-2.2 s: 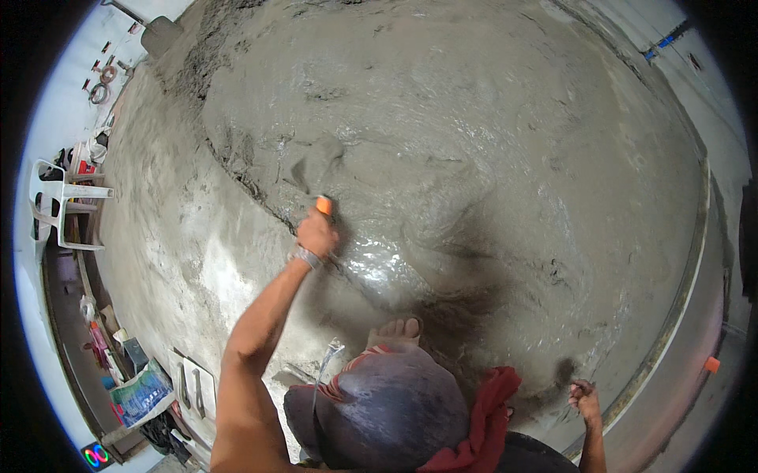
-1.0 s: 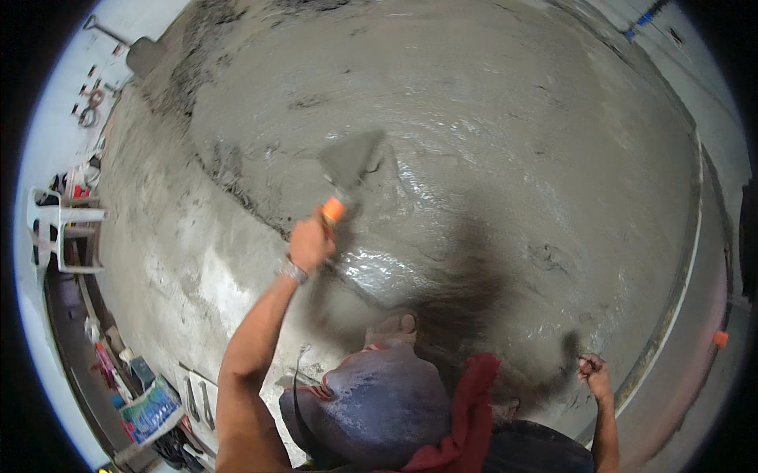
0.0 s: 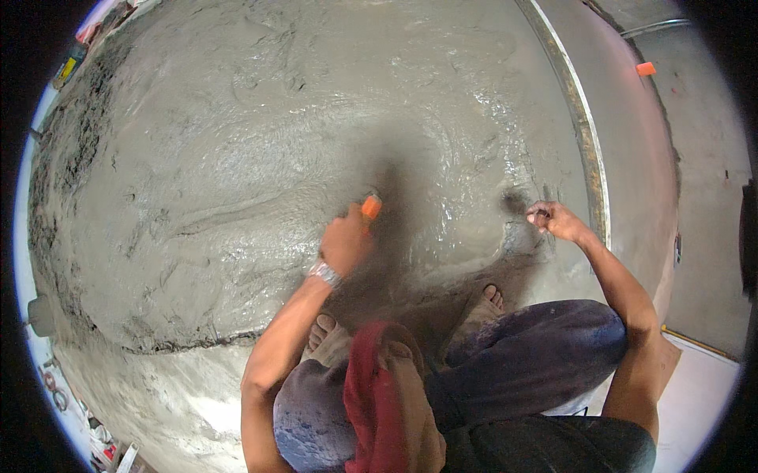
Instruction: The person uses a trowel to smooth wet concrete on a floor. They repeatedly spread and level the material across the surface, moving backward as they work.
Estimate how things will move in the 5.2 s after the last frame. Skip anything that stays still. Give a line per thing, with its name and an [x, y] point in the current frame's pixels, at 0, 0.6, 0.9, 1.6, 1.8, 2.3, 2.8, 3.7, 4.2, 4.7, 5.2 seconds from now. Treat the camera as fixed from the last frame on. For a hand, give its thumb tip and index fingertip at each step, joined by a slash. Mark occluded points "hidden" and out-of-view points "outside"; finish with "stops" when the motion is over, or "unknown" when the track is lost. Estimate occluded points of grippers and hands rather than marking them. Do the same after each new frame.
orange-handled trowel: [373, 196] [141, 215] [212, 169] [444, 146] [270, 114] [253, 182] [430, 208] [242, 113] [433, 136] [178, 91] [291, 87]
left hand: [356, 238]/[348, 212] [141, 242]/[139, 245] [221, 197]/[209, 189] [415, 171]/[412, 151] [270, 153]/[259, 139] [261, 216]/[249, 202] [407, 232]/[403, 212] [247, 138]/[237, 132] [412, 158]/[409, 139] [194, 119]/[184, 121] [287, 114]/[278, 99]
right hand: [529, 219]/[529, 215] [521, 223]/[522, 220] [526, 222]/[527, 219] [543, 233]/[542, 230] [543, 230]/[542, 227] [538, 228]/[537, 225] [541, 219]/[540, 216] [549, 236]/[548, 232] [549, 236]/[548, 234] [551, 239]/[549, 234] [551, 243]/[551, 240]

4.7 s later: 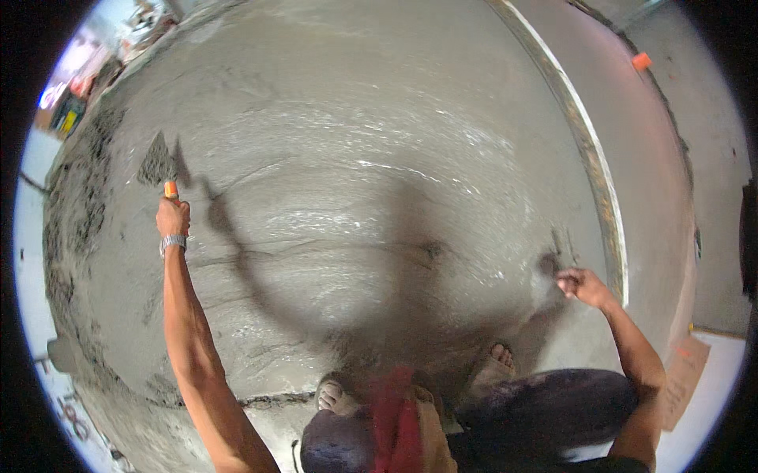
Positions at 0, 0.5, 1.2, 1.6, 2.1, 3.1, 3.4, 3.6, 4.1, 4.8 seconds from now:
orange-handled trowel: [165, 175] [274, 159] [321, 156] [280, 189] [442, 255] [209, 189] [346, 207] [423, 245] [494, 259] [219, 198]
left hand: [185, 201]/[177, 203] [274, 189]/[263, 173] [307, 196]/[301, 180] [277, 225]/[268, 213] [426, 284]/[426, 265] [217, 221]/[210, 221] [343, 246]/[333, 228] [411, 276]/[408, 256] [468, 281]/[467, 260] [241, 248]/[224, 240]
right hand: [560, 286]/[559, 278] [561, 290]/[561, 284] [566, 282]/[566, 278] [565, 284]/[565, 278] [568, 281]/[568, 275] [579, 275]/[578, 270] [577, 274]/[576, 268] [573, 264]/[573, 259] [583, 246]/[581, 239] [535, 205]/[530, 196]

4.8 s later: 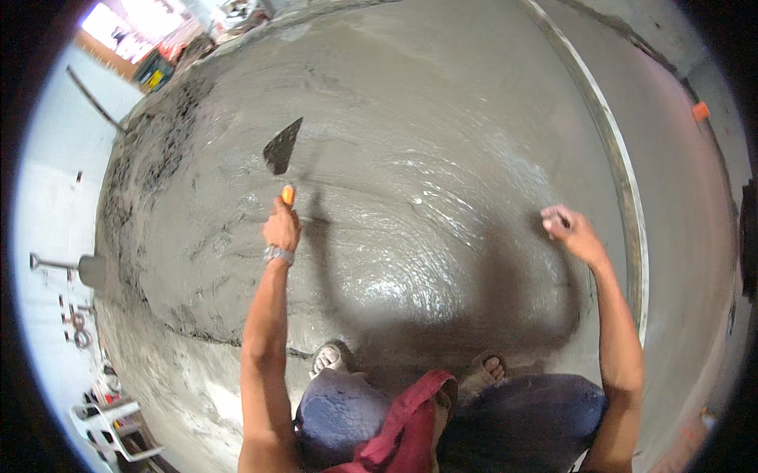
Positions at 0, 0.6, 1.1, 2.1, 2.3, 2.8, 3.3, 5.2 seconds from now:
orange-handled trowel: [284, 169] [304, 164] [367, 289] [116, 342] [131, 331] [155, 322] [188, 267] [172, 328]
left hand: [292, 213]/[280, 203] [319, 201]/[303, 194] [432, 458]/[333, 395] [79, 371]/[83, 367] [74, 336]/[79, 332] [115, 344]/[120, 327] [121, 361]/[124, 347] [100, 386]/[102, 381]
right hand: [545, 223]/[545, 216] [490, 212]/[491, 212] [383, 346]/[411, 336] [112, 357]/[124, 362] [127, 342]/[136, 345] [154, 330]/[162, 332] [185, 270]/[192, 273] [171, 332]/[180, 335]

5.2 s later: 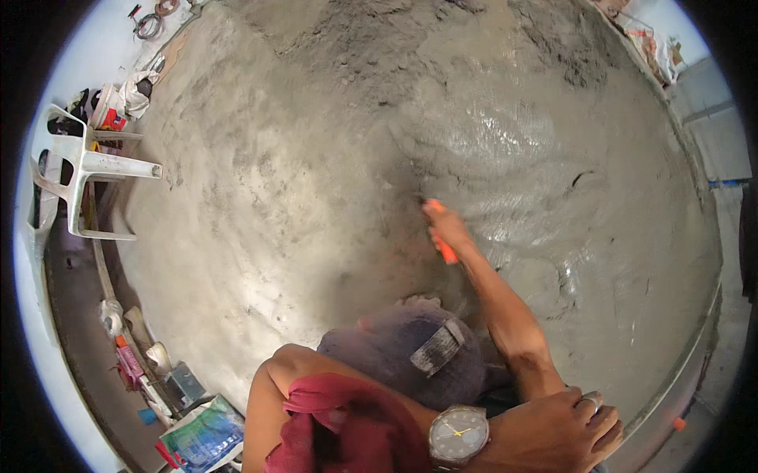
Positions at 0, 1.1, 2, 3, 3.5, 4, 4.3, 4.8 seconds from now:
orange-handled trowel: [428, 202] [510, 234] [464, 195] [485, 200] [481, 197] [488, 206] [478, 207] [456, 179]
left hand: [594, 453]/[594, 439] [599, 433]/[594, 413] [596, 433]/[594, 415] [596, 416]/[603, 394] [594, 422]/[599, 404] [598, 421]/[603, 399] [585, 428]/[604, 397] [602, 422]/[609, 404]
right hand: [427, 209]/[425, 220] [498, 246]/[498, 254] [467, 195]/[486, 205] [497, 203]/[517, 212] [491, 198]/[506, 205] [500, 207]/[516, 215] [480, 209]/[498, 214] [453, 182]/[474, 187]

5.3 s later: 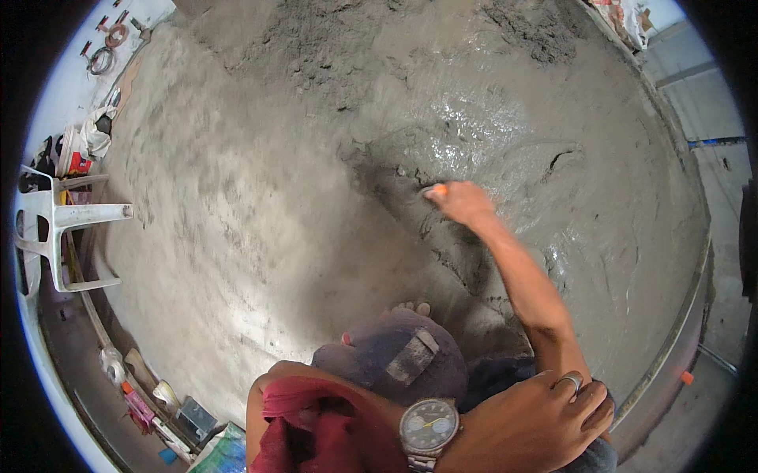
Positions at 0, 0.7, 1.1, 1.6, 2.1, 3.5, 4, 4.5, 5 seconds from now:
orange-handled trowel: [428, 190] [419, 190] [475, 184] [441, 199] [539, 190] [505, 248] [504, 237] [499, 222] [473, 212]
left hand: [586, 432]/[587, 416] [588, 431]/[593, 411] [584, 434]/[593, 413] [587, 435]/[604, 415] [584, 440]/[594, 422] [577, 441]/[584, 421] [574, 436]/[575, 419] [585, 428]/[589, 411] [582, 432]/[587, 413]
right hand: [430, 192]/[448, 196] [421, 194]/[435, 197] [484, 187]/[498, 194] [442, 203]/[453, 207] [548, 194]/[556, 209] [512, 255]/[521, 262] [511, 240]/[524, 246] [504, 225]/[517, 229] [472, 215]/[478, 225]

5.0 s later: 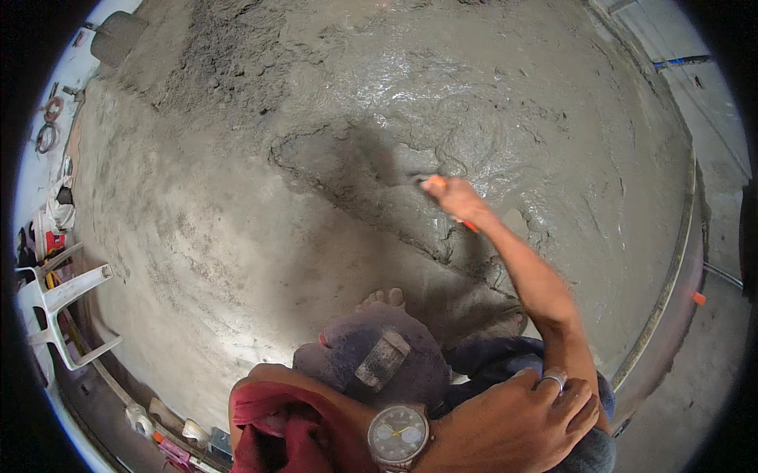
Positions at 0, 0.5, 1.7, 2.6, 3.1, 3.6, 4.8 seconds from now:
orange-handled trowel: [426, 181] [396, 185] [547, 174] [485, 233] [461, 218] [524, 262] [554, 247]
left hand: [569, 434]/[574, 412] [566, 442]/[572, 418] [555, 440]/[576, 417] [554, 446]/[580, 412] [568, 427]/[575, 408] [551, 426]/[558, 404] [544, 432]/[566, 400]
right hand: [425, 184]/[437, 192] [398, 190]/[415, 191] [550, 185]/[548, 207] [494, 238]/[509, 234] [467, 222]/[482, 216] [531, 265]/[544, 258] [559, 251]/[573, 242]

